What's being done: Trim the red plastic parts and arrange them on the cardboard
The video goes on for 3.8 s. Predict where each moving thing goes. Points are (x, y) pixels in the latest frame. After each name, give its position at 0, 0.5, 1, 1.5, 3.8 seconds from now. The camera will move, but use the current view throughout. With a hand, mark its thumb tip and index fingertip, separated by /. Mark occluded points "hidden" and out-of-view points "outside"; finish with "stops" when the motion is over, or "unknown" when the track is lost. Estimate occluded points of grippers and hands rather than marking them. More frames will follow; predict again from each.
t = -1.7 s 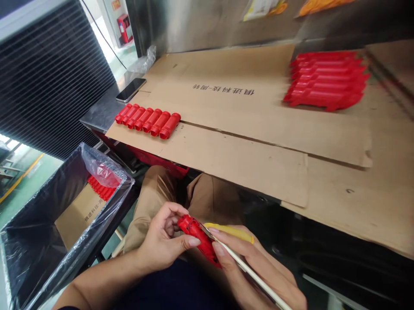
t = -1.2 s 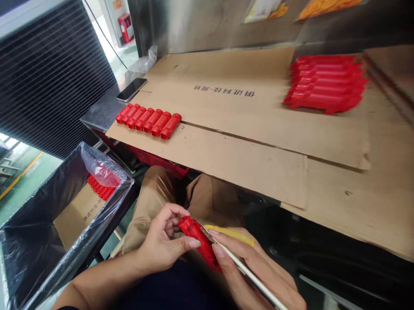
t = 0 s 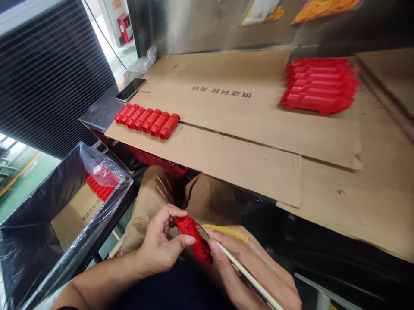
red plastic tube part: (194, 239) (192, 238) (194, 240) (187, 225) (192, 124)
red plastic tube part: (314, 102) (314, 102) (314, 102) (314, 102) (278, 235)
cream utility knife: (243, 270) (272, 265) (263, 267) (223, 270) outside
left hand: (195, 240)/(186, 217) (192, 234)/(189, 213) (197, 238)/(193, 216) (195, 237)/(187, 213) (260, 258)/(239, 228)
right hand: (214, 241)/(204, 234) (226, 237)/(216, 233) (223, 238)/(212, 233) (204, 239)/(196, 231) (281, 251)/(268, 248)

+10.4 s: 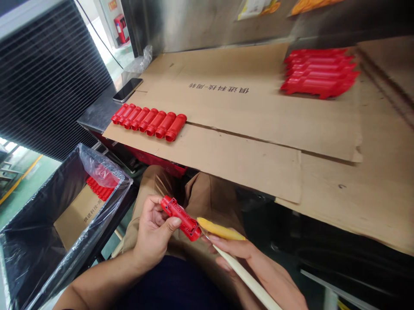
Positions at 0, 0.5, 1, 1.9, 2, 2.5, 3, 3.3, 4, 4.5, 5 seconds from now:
red plastic tube part: (180, 218) (182, 221) (182, 219) (187, 227) (187, 227) (188, 230) (187, 233) (187, 227) (178, 221) (177, 223) (178, 218)
cream utility knife: (242, 273) (274, 266) (257, 268) (230, 271) (228, 271) (233, 271) (287, 263) (265, 239) (240, 274) (245, 273) (248, 277)
left hand: (180, 219)/(168, 207) (184, 226)/(173, 206) (180, 221)/(169, 208) (195, 238)/(181, 224) (194, 238)/(180, 223) (194, 239)/(179, 223) (185, 228)/(179, 206) (179, 236)/(197, 214) (187, 230)/(178, 215) (187, 232)/(176, 216) (191, 230)/(177, 214)
right hand: (218, 257)/(207, 242) (219, 236)/(214, 237) unknown

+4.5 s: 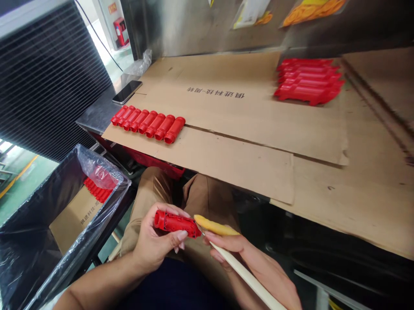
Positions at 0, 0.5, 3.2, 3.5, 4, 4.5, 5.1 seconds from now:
red plastic tube part: (177, 224) (178, 219) (184, 131) stops
red plastic tube part: (305, 95) (305, 95) (358, 74) (353, 83) (220, 220) (205, 230) (193, 222)
cream utility knife: (243, 272) (246, 276) hidden hidden (297, 256) (283, 282) (258, 275)
left hand: (186, 233)/(175, 217) (190, 231)/(177, 215) (312, 80)/(303, 86) (314, 96)/(310, 95) (214, 229)/(191, 215) (187, 211)/(179, 221) (193, 224)/(177, 207)
right hand: (212, 247)/(203, 240) (221, 263)/(211, 253) unknown

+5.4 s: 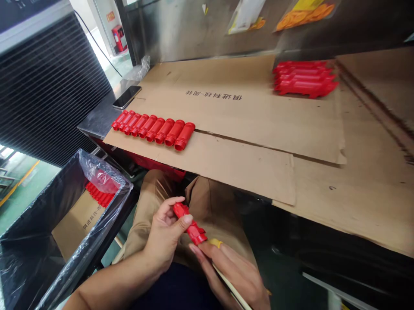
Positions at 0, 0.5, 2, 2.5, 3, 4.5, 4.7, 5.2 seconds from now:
cream utility knife: (232, 288) (245, 291) (235, 289) (220, 289) hidden (255, 275) (256, 275) (255, 282)
left hand: (191, 213)/(182, 199) (183, 211)/(179, 202) (182, 208)/(189, 204) (189, 212)/(199, 211) (179, 214)/(172, 205) (184, 217)/(174, 211) (192, 229)/(179, 219) (187, 225)/(175, 217)
right hand: (198, 248)/(192, 252) (225, 272)/(212, 251) (219, 271)/(209, 264) (195, 255)/(190, 264) unknown

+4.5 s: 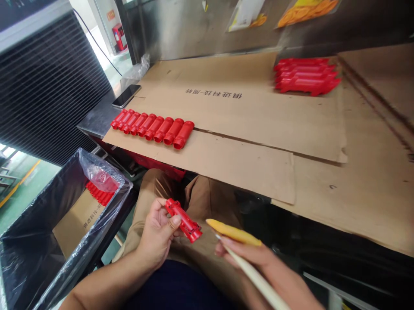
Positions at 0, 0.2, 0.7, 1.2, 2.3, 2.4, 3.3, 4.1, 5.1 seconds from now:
red plastic tube part: (184, 220) (190, 227) (186, 223) (185, 225) (184, 225) (185, 225) (188, 228) (189, 231) (181, 225)
cream utility knife: (252, 273) (253, 272) (252, 280) (250, 279) (264, 289) (265, 290) (230, 271) (236, 271) (274, 273)
left hand: (182, 216)/(172, 210) (190, 227)/(178, 217) (184, 223)/(173, 215) (184, 225)/(173, 215) (184, 228)/(175, 216) (183, 227)/(174, 216) (194, 237)/(184, 228) (192, 235)/(183, 224) (188, 241)/(184, 216)
right hand: (230, 251)/(218, 245) (225, 245)/(216, 238) (230, 261)/(217, 249) (227, 263)/(213, 248) unknown

